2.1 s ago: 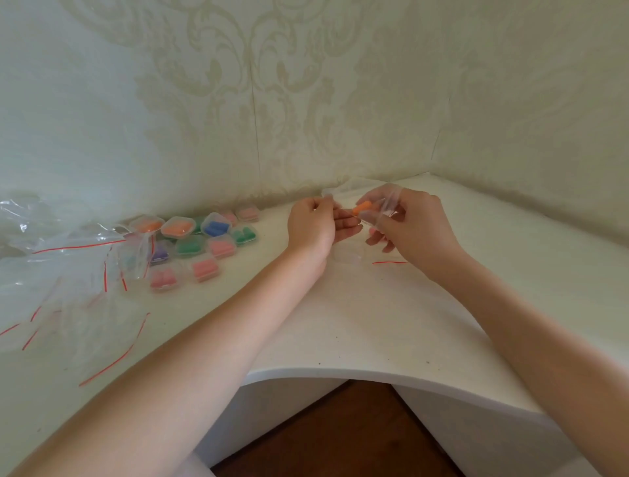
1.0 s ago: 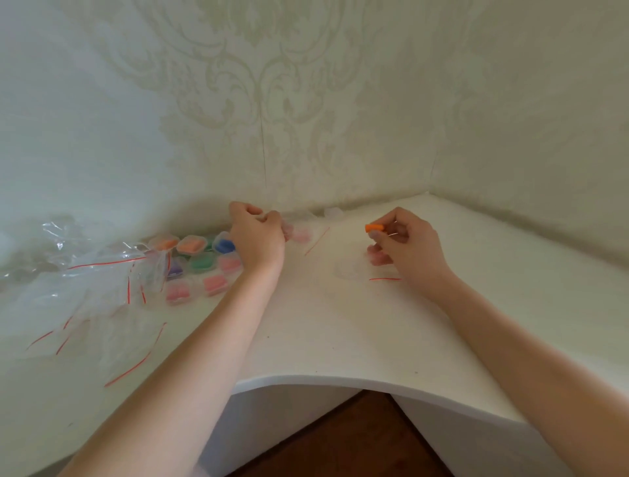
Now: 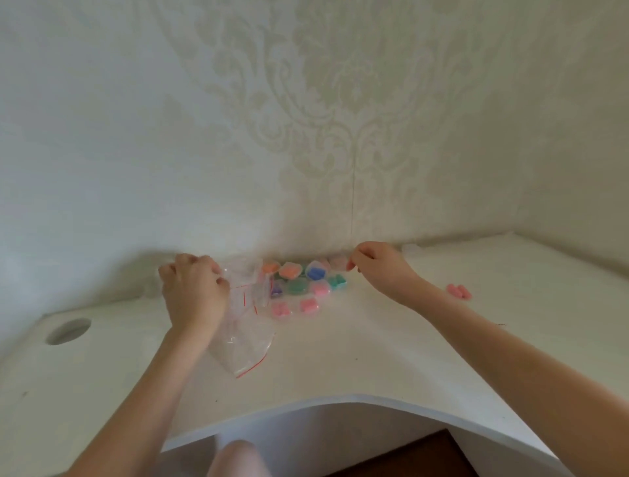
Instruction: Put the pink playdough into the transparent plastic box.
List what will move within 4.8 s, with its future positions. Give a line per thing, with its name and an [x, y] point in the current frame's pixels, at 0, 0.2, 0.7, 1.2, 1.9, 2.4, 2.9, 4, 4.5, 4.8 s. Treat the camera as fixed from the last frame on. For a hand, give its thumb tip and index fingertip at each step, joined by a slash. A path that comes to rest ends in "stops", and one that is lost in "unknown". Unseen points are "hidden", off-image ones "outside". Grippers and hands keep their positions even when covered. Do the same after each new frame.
orange playdough pieces: hidden hidden hidden hidden hidden hidden hidden [450, 264] [427, 277] [428, 285]
small clear zip bag: [232, 273] [255, 273] stops
transparent plastic box: [429, 308] [430, 309] [433, 310] [413, 287] [418, 271] [416, 273] [421, 287] [411, 270] stops
left hand: [211, 280]/[214, 270] [210, 257]/[200, 236] [437, 313]/[435, 282] [427, 296]/[421, 272] [423, 271]/[426, 271] [425, 278]/[420, 267] [427, 300]/[423, 278] [420, 281]/[417, 259] [417, 267]/[412, 255] [424, 274]/[415, 256]
right hand: [357, 252]/[348, 267] [382, 245]/[360, 258] [473, 285]/[449, 287] [411, 271]/[424, 283] [423, 269]/[417, 265] [431, 264]/[419, 267] [426, 277]/[428, 301] [444, 265]/[447, 258] [429, 270]/[426, 270] [427, 271]/[424, 270]

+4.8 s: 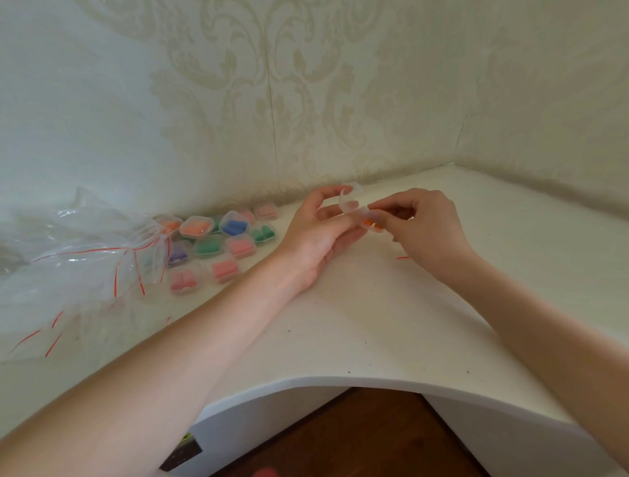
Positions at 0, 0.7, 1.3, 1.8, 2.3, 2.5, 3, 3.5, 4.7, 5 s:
orange playdough pieces: [374, 225] [371, 223] [355, 218] [367, 219] [361, 226] [363, 223] [366, 216] [343, 224] hidden hidden
transparent plastic box: [354, 208] [349, 210] [355, 214] [364, 221] [356, 221] [361, 219] [367, 216] [345, 217] [352, 201] [324, 207]
left hand: [368, 211]/[356, 190] [369, 230]/[354, 204] [348, 202]/[348, 203] [363, 219]/[360, 207] [358, 211]/[352, 205] [360, 210]/[358, 207] [359, 206]/[362, 208] [345, 217]/[353, 212] [357, 202]/[349, 196] [268, 203]/[276, 192]
right hand: [371, 208]/[368, 207] [370, 205]/[360, 185] [360, 217]/[355, 206] [362, 222]/[370, 211] [364, 213]/[367, 206] [364, 212]/[366, 211] [384, 173]/[364, 174] [348, 223]/[349, 176] [359, 211]/[353, 189] [398, 221]/[394, 215]

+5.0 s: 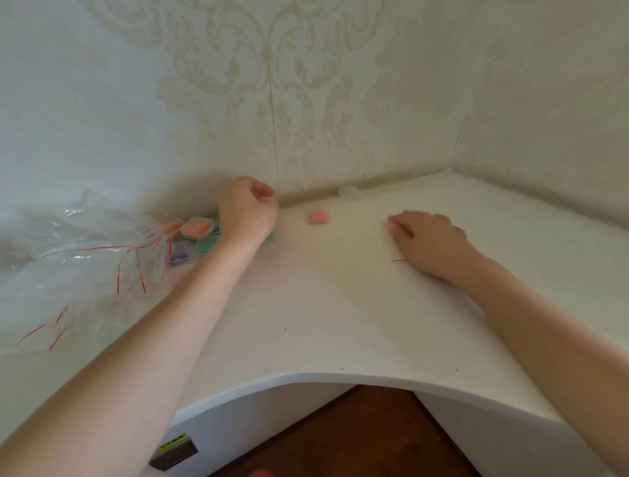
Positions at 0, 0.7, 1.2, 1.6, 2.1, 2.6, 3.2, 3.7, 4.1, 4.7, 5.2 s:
transparent plastic box: [321, 210] [268, 220] stops
pink playdough pieces: [392, 228] [378, 206] hidden hidden hidden hidden hidden hidden hidden [339, 187] [354, 201]
small clear zip bag: [399, 252] [391, 228] [369, 218] [360, 213] [363, 219] [352, 228] [368, 227] [357, 220] [359, 213] [360, 208] [374, 211]
left hand: [267, 205]/[275, 195] [385, 230]/[370, 228] [348, 216]/[332, 211] [353, 203]/[341, 212] [360, 212]/[342, 218] [359, 212]/[355, 227] [357, 202]/[354, 224] [352, 216]/[350, 234] [343, 201]/[345, 231] [331, 182]/[327, 198] [355, 206]/[347, 219]
right hand: [393, 224]/[390, 218] [383, 195]/[401, 177] [356, 212]/[361, 198] [362, 208]/[356, 211] [363, 217]/[364, 220] [346, 238]/[370, 241] [363, 210]/[375, 228] [366, 216]/[377, 233] [366, 213]/[372, 205] [347, 221]/[345, 173] [356, 209]/[347, 202]

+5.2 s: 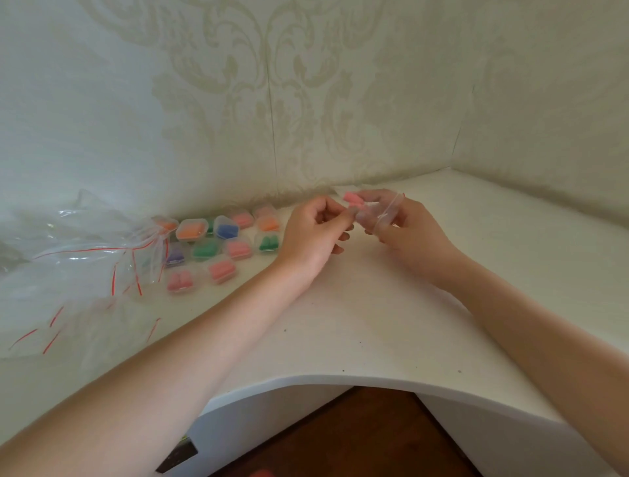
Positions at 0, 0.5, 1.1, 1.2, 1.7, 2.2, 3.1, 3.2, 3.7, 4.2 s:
pink playdough pieces: [354, 200] [356, 206] [352, 207] [354, 205] [361, 201] [372, 196] [360, 217] [361, 216] [364, 222] [369, 208]
small clear zip bag: [374, 210] [374, 215] [370, 214] [369, 215] [375, 211] [380, 206] [371, 220] [371, 219] [369, 226] [364, 210]
left hand: [356, 205]/[348, 218] [352, 208]/[355, 221] [340, 204]/[353, 221] [349, 207]/[349, 227] [350, 209]/[357, 215] [358, 218]/[369, 229] [357, 212]/[355, 209] [349, 212]/[353, 210] [350, 213]/[350, 220] [330, 204]/[336, 213]
right hand: [357, 209]/[347, 201] [362, 207]/[345, 212] [362, 199]/[345, 218] [357, 208]/[347, 217] [359, 215]/[354, 201] [362, 202]/[365, 203] [358, 218]/[360, 224] [361, 213]/[360, 222] [357, 223]/[362, 232] [363, 198]/[365, 212]

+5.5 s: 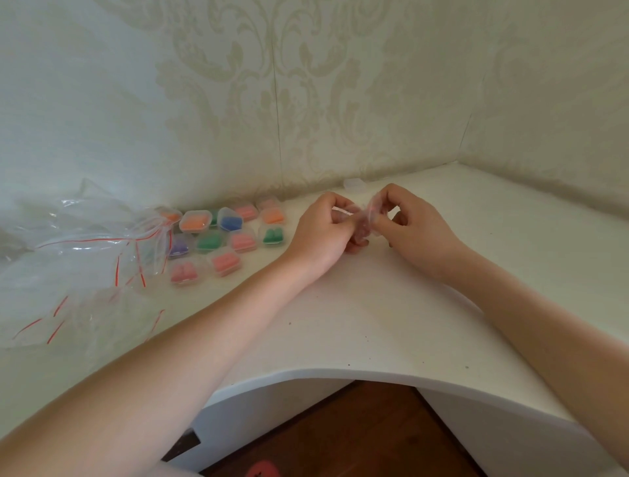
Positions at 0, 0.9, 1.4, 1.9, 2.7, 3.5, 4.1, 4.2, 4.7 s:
small clear zip bag: [365, 220] [343, 216] [295, 173] [276, 187] [250, 207] stops
transparent plastic box: [354, 184] [354, 184] [354, 184] [354, 184] [350, 181] [350, 193] [346, 198] stops
left hand: [365, 212]/[356, 210] [337, 218]/[334, 202] [264, 176]/[279, 158] [266, 195]/[270, 206] [323, 210]/[323, 224] [344, 187]/[353, 197] [348, 195]/[348, 194] [346, 196]/[348, 196] [355, 210]/[343, 188]
right hand: [370, 211]/[371, 217] [370, 223]/[366, 217] [392, 194]/[380, 207] [381, 206]/[379, 232] [346, 178]/[362, 187] [346, 199]/[337, 164] [345, 196]/[341, 184] [346, 195]/[341, 182] [345, 195]/[346, 208]

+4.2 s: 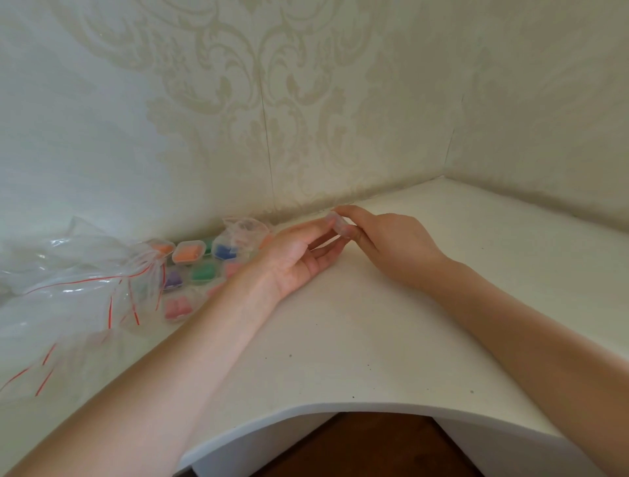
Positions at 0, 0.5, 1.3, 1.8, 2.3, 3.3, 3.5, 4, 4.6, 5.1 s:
pink playdough pieces: hidden hidden hidden hidden hidden hidden hidden hidden [354, 222] [343, 237]
left hand: [339, 220]/[341, 219] [349, 233]/[336, 211] [364, 240]/[342, 209] [355, 245]/[349, 220] [359, 244]/[350, 215] [336, 212]/[345, 229] [338, 212]/[346, 230] [348, 231]/[348, 222] [343, 228]/[350, 228] [347, 220]/[355, 227]
right hand: [340, 219]/[333, 206] [338, 219]/[340, 231] [343, 221]/[339, 224] [345, 223]/[332, 235] [353, 213]/[366, 248] [353, 214]/[353, 221] [353, 214]/[354, 220] [381, 207]/[361, 206] [345, 223]/[344, 207] [342, 236]/[339, 223]

